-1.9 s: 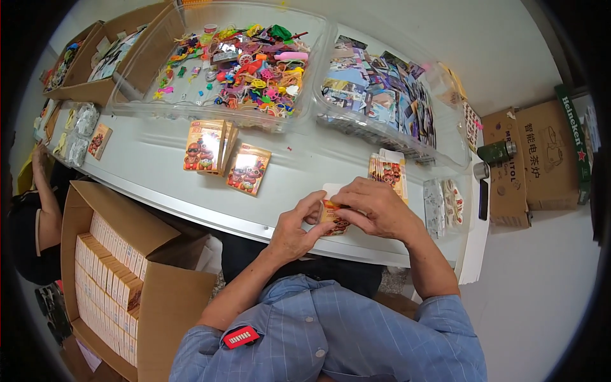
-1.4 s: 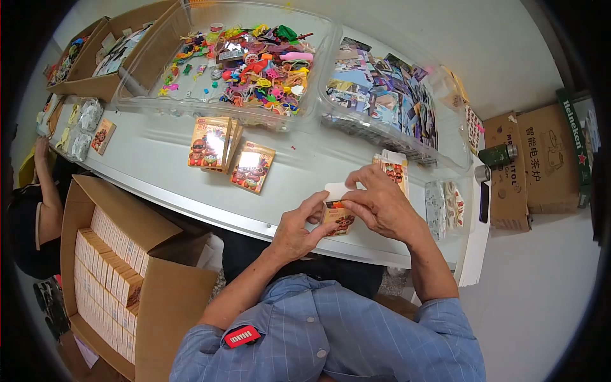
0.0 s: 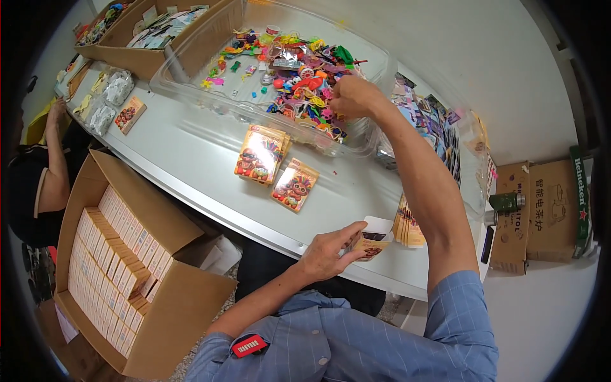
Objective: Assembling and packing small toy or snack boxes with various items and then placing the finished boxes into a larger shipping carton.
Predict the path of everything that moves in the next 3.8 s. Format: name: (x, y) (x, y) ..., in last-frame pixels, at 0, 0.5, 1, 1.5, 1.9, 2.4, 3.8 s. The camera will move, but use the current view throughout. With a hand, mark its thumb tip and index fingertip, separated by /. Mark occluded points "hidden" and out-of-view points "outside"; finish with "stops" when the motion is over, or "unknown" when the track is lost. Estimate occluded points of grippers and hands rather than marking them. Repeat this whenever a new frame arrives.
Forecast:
small orange printed box: (368, 244) (364, 236) (366, 243) (369, 247) (361, 250) (361, 254) (359, 259)
left hand: (361, 254)/(362, 222) (354, 245)/(350, 215) (352, 251)/(352, 220) (353, 252)/(364, 231) (353, 239)/(357, 223) (348, 249)/(354, 237) (350, 245)/(350, 240)
right hand: (332, 103)/(339, 103) (401, 155)/(400, 151) (378, 241)/(377, 235) (381, 240)/(375, 233) (373, 245)/(371, 233) (364, 254)/(367, 242) (370, 254)/(367, 249)

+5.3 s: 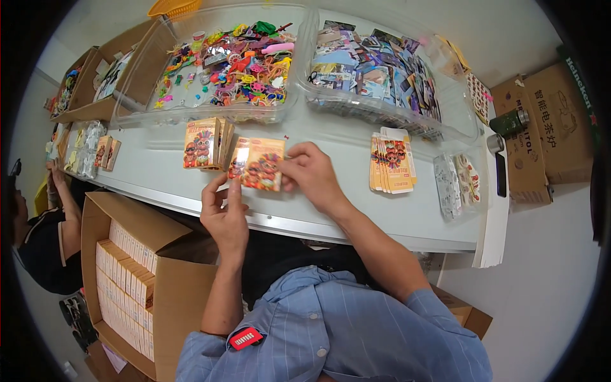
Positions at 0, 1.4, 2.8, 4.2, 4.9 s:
small orange printed box: (264, 164) (243, 157) stops
small orange printed box: (395, 160) (404, 156) (330, 202) (340, 219) (341, 221)
left hand: (236, 183)/(226, 175) (323, 196)/(321, 185) (318, 201)/(313, 168) (334, 207)/(336, 195) (335, 213)/(339, 198)
right hand: (279, 164)/(282, 157) (417, 165)/(414, 168) (339, 198)/(346, 170) (353, 208)/(350, 200) (351, 213)/(350, 198)

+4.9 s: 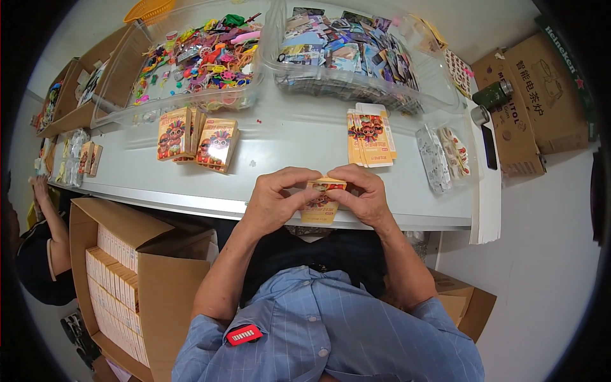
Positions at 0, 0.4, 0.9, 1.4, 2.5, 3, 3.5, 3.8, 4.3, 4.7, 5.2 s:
small orange printed box: (322, 200) (322, 200) (321, 199) (321, 200) (322, 201) (319, 201) (304, 182) (299, 180) (315, 174) (318, 179) (321, 184)
dark picture card: hidden hidden hidden hidden hidden hidden hidden hidden hidden (352, 38) (325, 155)
left hand: (316, 192)/(318, 177) (314, 193)/(314, 175) (314, 193)/(315, 171) (313, 194)/(315, 172) (314, 184)/(318, 178) (313, 192)/(317, 184) (293, 176)/(290, 159) (296, 186)/(279, 159) (310, 189)/(288, 163) (310, 188)/(294, 162) (311, 191)/(297, 161)
right hand: (333, 192)/(330, 176) (333, 193)/(330, 174) (335, 182)/(330, 176) (336, 182)/(331, 175) (337, 186)/(333, 181) (332, 197)/(329, 179) (320, 206)/(313, 198) (332, 110)/(338, 94) (313, 61)/(320, 54) (376, 38)/(371, 33) (337, 143)/(326, 135)

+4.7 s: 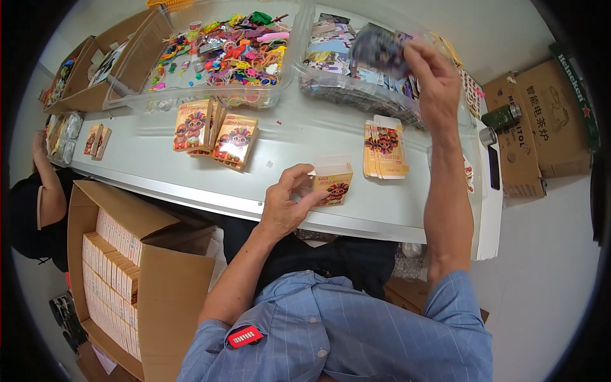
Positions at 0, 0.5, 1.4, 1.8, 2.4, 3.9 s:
dark picture card: (380, 52) (346, 163) (325, 175) (328, 171) (326, 172) (335, 177)
right hand: (404, 55)/(399, 49) (358, 153)/(349, 144) (426, 143)/(427, 132) (459, 165)/(462, 157) (464, 163)/(464, 162) (328, 61)/(332, 50)

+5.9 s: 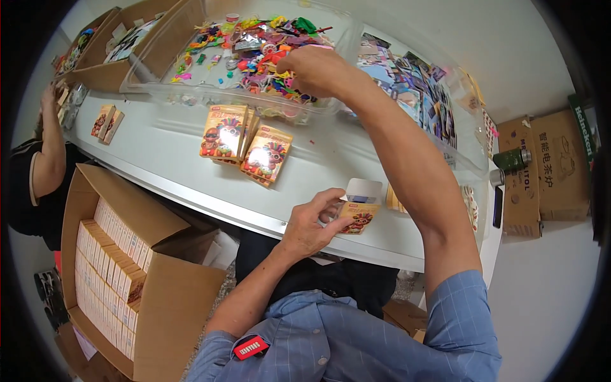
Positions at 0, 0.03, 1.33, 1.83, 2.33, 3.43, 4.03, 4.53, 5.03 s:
small orange printed box: (358, 216) (360, 216) (352, 214) (351, 216) (344, 214) (346, 229) (346, 230) (346, 229) (362, 227)
dark picture card: (360, 200) (361, 199) (354, 202) (352, 208) (344, 207) hidden hidden hidden hidden
left hand: (348, 221)/(338, 191) (349, 221)/(339, 191) (340, 221)/(333, 192) (337, 225)/(331, 197) (327, 222)/(322, 193) (334, 226)/(342, 211) (340, 217)/(344, 211) (337, 228)/(343, 216) (344, 244)/(343, 215)
right hand: (291, 78)/(287, 72) (289, 77)/(286, 72) (404, 185)/(397, 183) (374, 209)/(365, 207) (366, 208)/(355, 209) (356, 232)/(356, 219) (360, 222)/(356, 217) (358, 234)/(360, 221) (375, 227)/(374, 218)

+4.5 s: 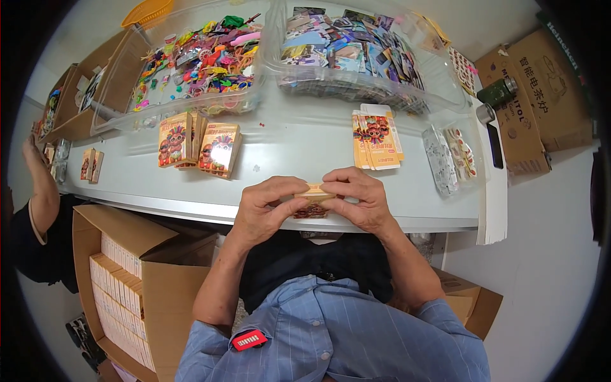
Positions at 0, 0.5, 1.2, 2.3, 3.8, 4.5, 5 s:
small orange printed box: (311, 202) (329, 195) (137, 228) (238, 140) hidden hidden hidden
stack of orange printed boxes: (180, 139) (180, 139) (180, 139) (182, 140) (251, 151) (117, 319) (143, 312)
short stack of orange printed boxes: (220, 151) (220, 151) (220, 151) (220, 153) (284, 153) stops
left hand: (302, 202)/(305, 188) (312, 218)/(303, 187) (136, 240)/(130, 230) (155, 131)/(158, 137) (252, 178)/(235, 137) (117, 328)/(109, 301) (148, 325)/(137, 294)
right hand: (326, 204)/(323, 190) (345, 192)/(341, 183) (297, 173)/(294, 171) (234, 137)/(240, 147) (302, 164)/(282, 122) (310, 158)/(289, 118) (312, 158)/(289, 118)

